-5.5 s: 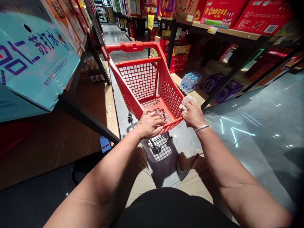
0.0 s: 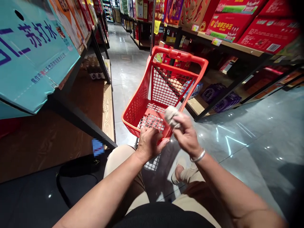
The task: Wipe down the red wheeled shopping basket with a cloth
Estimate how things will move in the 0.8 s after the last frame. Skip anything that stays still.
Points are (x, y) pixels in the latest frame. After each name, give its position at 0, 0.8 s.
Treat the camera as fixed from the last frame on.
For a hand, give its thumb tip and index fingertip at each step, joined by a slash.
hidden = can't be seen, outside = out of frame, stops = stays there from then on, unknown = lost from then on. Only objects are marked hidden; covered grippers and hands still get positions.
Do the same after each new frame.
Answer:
off-white cloth: (172, 117) (183, 90)
right hand: (173, 133)/(167, 124) (187, 97)/(183, 92)

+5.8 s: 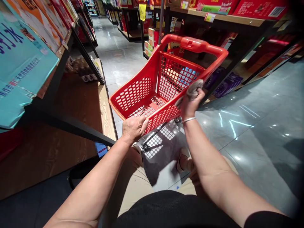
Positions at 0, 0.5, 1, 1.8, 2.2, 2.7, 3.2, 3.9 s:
red wheeled shopping basket: (157, 91) (160, 93) (159, 93) (158, 91) (155, 88) (150, 91) (146, 90) (146, 90)
off-white cloth: hidden (169, 112) (190, 104) (168, 107) (158, 108) (170, 89) (169, 86) (139, 99)
left hand: (148, 119)/(143, 124) (145, 120)/(137, 126) (138, 120)/(129, 127) (155, 103)/(152, 105) (153, 103)/(150, 105) (147, 104)/(144, 106) (141, 105)/(138, 108) (137, 107)/(135, 109)

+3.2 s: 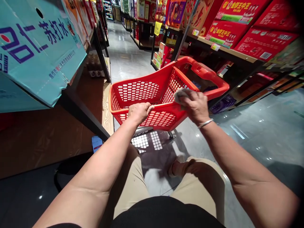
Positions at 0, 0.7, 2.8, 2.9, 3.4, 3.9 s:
off-white cloth: (181, 96) (153, 102) (196, 113) (216, 96) (166, 105) (225, 74)
left hand: (153, 107)/(149, 110) (149, 108)/(145, 110) (153, 112)/(146, 114) (153, 113)/(147, 114) (153, 115)/(147, 115) (155, 113)/(149, 114)
right hand: (183, 102)/(179, 98) (154, 110)/(148, 107) (201, 109)/(210, 103) (206, 105)/(212, 96) (163, 114)/(153, 108) (225, 87)/(221, 79)

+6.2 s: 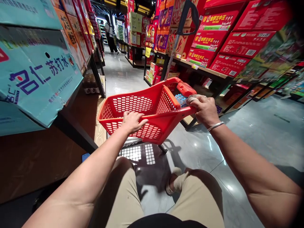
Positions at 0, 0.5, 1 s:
left hand: (147, 119)/(143, 117) (177, 120)/(172, 114) (175, 122)/(170, 117)

